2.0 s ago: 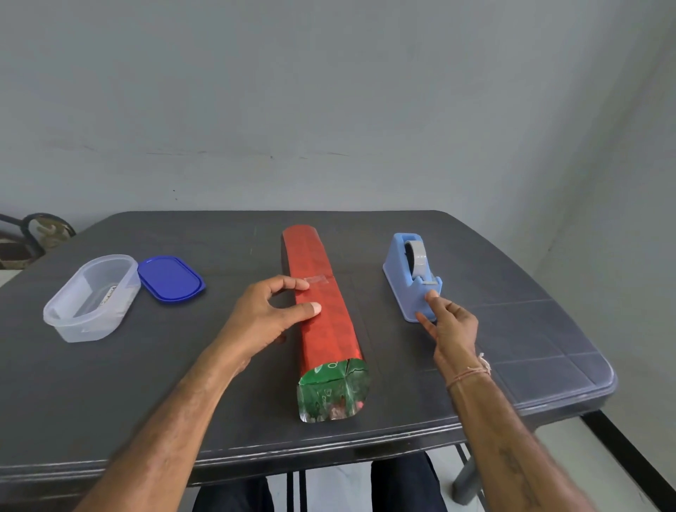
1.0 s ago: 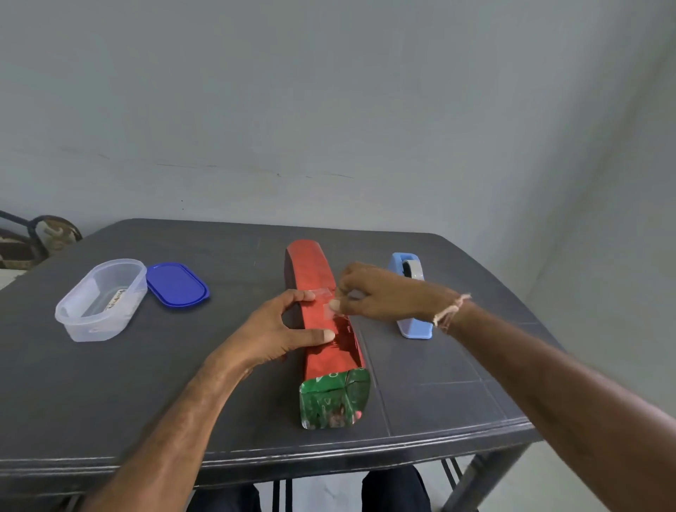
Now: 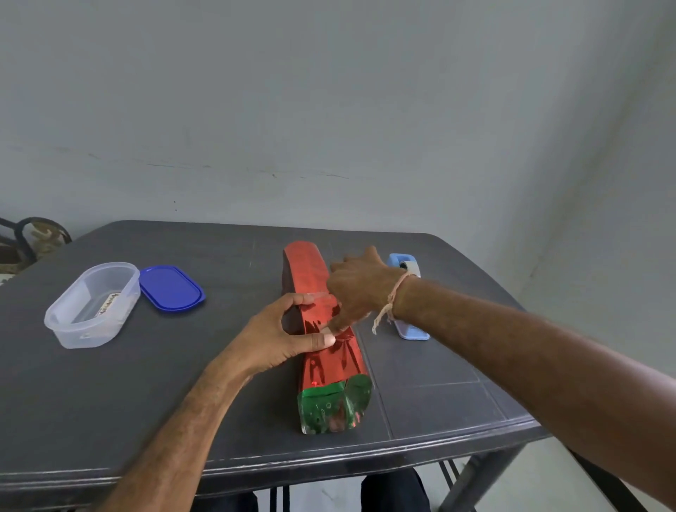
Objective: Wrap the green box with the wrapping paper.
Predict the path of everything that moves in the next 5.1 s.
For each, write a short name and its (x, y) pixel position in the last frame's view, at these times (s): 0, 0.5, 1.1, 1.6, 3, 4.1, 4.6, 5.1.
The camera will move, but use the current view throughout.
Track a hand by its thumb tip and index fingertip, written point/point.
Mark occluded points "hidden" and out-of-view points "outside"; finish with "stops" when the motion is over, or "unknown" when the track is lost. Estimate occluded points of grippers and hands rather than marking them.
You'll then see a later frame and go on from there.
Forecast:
strip of clear tape: hidden hidden hidden hidden (421, 325) (311, 262) (308, 265) (307, 266)
left hand: (336, 338)/(320, 297) (333, 335)/(319, 296) (309, 289)/(311, 275) (307, 292)/(306, 274) (308, 290)/(307, 273) (306, 276)/(307, 254) stops
right hand: (321, 331)/(346, 304) (327, 311)/(355, 314) (334, 312)/(344, 308) (425, 289)/(426, 305) (418, 324)/(416, 339) (307, 260)/(317, 266) (305, 266)/(311, 263) (301, 269)/(311, 256)

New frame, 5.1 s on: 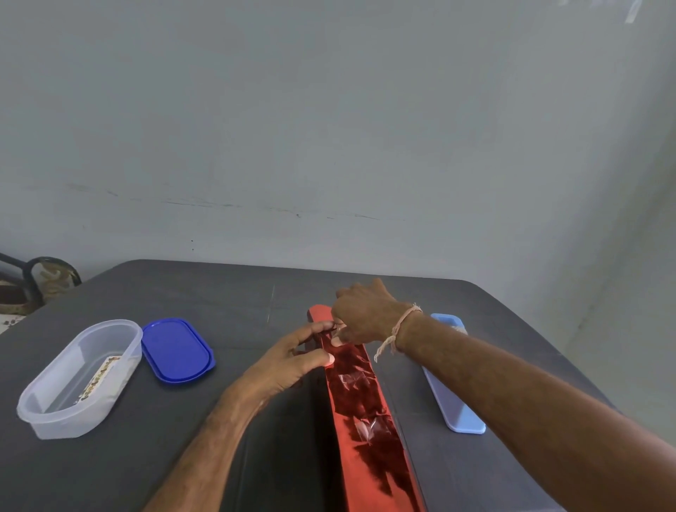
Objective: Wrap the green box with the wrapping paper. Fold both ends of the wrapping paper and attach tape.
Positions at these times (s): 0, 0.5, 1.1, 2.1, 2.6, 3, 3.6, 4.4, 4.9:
box wrapped in red foil paper: (362, 412) (362, 412) (361, 414) (360, 426) (341, 424) (340, 426) (363, 404) (364, 431) (367, 412)
strip of clear tape: (337, 335) (337, 335) (340, 333) (350, 337) hidden hidden hidden hidden hidden
left hand: (335, 356)/(336, 319) (331, 353)/(330, 318) (335, 353)/(332, 314) (335, 354)/(344, 369) (313, 347)/(326, 369) (332, 366)/(341, 378) (376, 342)/(333, 330) (349, 370)/(329, 374) (356, 345)/(319, 321)
right hand: (329, 337)/(340, 319) (338, 328)/(357, 322) (340, 326)/(362, 323) (378, 366)/(364, 376) (362, 399)/(372, 352) (377, 376)/(368, 364) (388, 350)/(391, 335) (390, 371)/(365, 376) (387, 355)/(381, 332)

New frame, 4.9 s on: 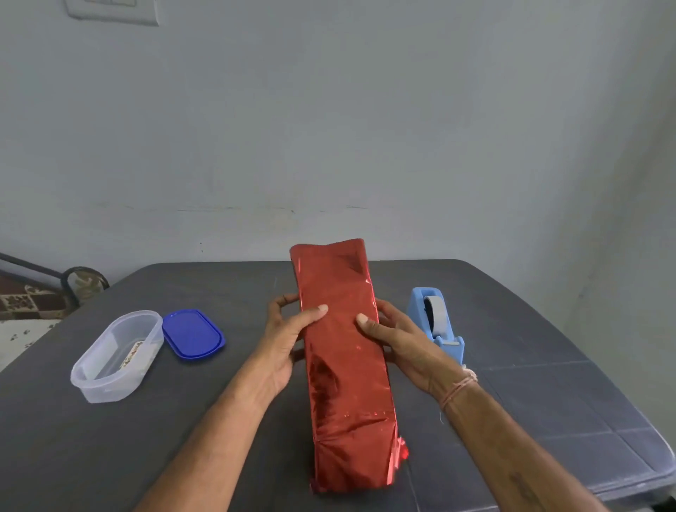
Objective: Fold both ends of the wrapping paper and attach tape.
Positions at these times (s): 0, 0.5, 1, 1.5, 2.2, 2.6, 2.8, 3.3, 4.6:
box wrapped in red foil paper: (344, 364) (346, 344) (342, 337) (340, 340) (338, 344) (338, 342) (337, 340) (337, 340) (332, 340)
left hand: (331, 310)/(303, 296) (330, 324)/(315, 270) (333, 307)/(321, 275) (321, 319)/(329, 290) (319, 331)/(337, 312) (315, 294)/(324, 300) (318, 277)/(320, 261) (342, 251)/(341, 265) (336, 268)/(337, 272)
right hand: (357, 317)/(356, 301) (372, 306)/(374, 269) (368, 305)/(375, 267) (365, 315)/(365, 275) (355, 326)/(343, 292) (352, 330)/(340, 302) (352, 334)/(340, 308) (349, 339)/(338, 314) (335, 330)/(332, 322)

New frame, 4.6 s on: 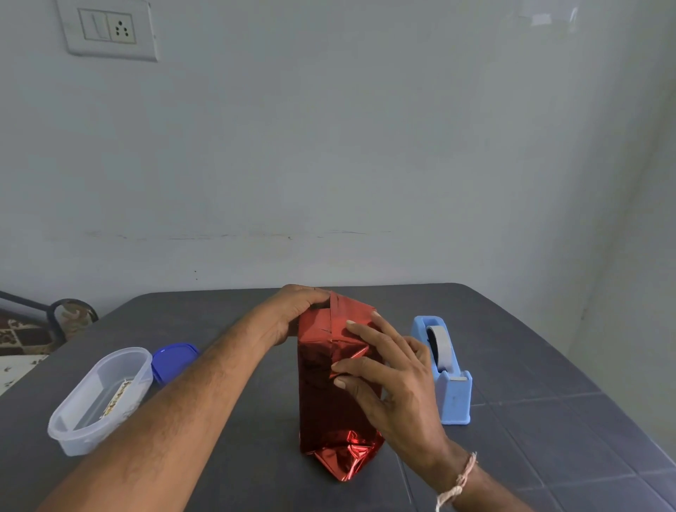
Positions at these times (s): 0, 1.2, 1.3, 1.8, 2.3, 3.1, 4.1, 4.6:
left hand: (335, 300)/(336, 303) (338, 313)/(336, 311) (337, 311)/(335, 308) (329, 264)/(337, 302) (344, 248)/(343, 282) (346, 274)/(346, 277) (343, 306)/(337, 304) (346, 284)/(340, 313)

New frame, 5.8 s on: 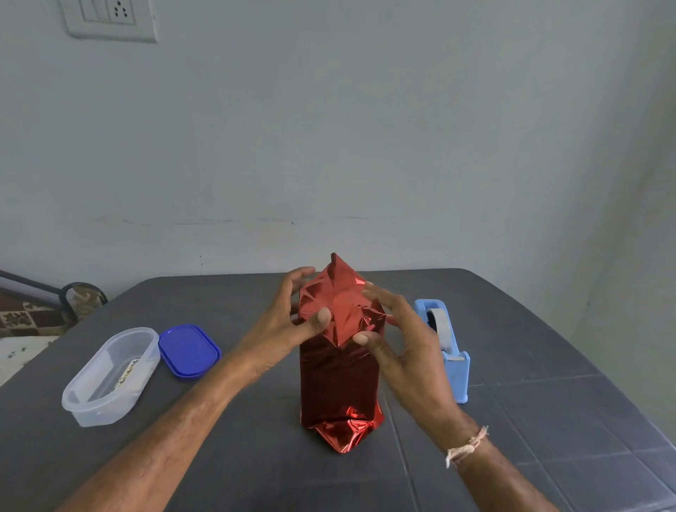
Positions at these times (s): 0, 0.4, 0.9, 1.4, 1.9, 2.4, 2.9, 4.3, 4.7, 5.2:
left hand: (328, 317)/(318, 268) (339, 335)/(330, 295) (332, 331)/(335, 313) (339, 311)/(338, 300) (331, 316)/(334, 306) (332, 298)/(333, 294) (343, 297)/(345, 289) (345, 309)/(342, 290) stops
right hand: (355, 329)/(364, 293) (359, 329)/(368, 285) (363, 326)/(355, 295) (388, 299)/(371, 275) (369, 309)/(347, 295) (360, 333)/(341, 303) (358, 342)/(344, 301) (420, 316)/(424, 300) (447, 338)/(455, 355) (449, 348)/(455, 348)

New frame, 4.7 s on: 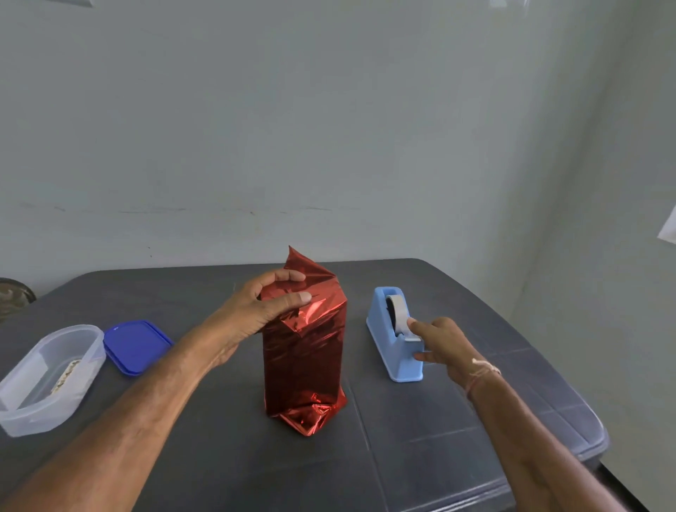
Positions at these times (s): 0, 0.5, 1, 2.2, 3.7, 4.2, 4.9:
strip of clear tape: hidden hidden hidden (413, 365) (293, 277) stops
right hand: (405, 321)/(412, 336) (407, 330)/(412, 331) (411, 335)/(413, 340) (412, 368)/(411, 379) (287, 282)/(304, 284) (287, 287)/(308, 281) (284, 280)/(303, 264)

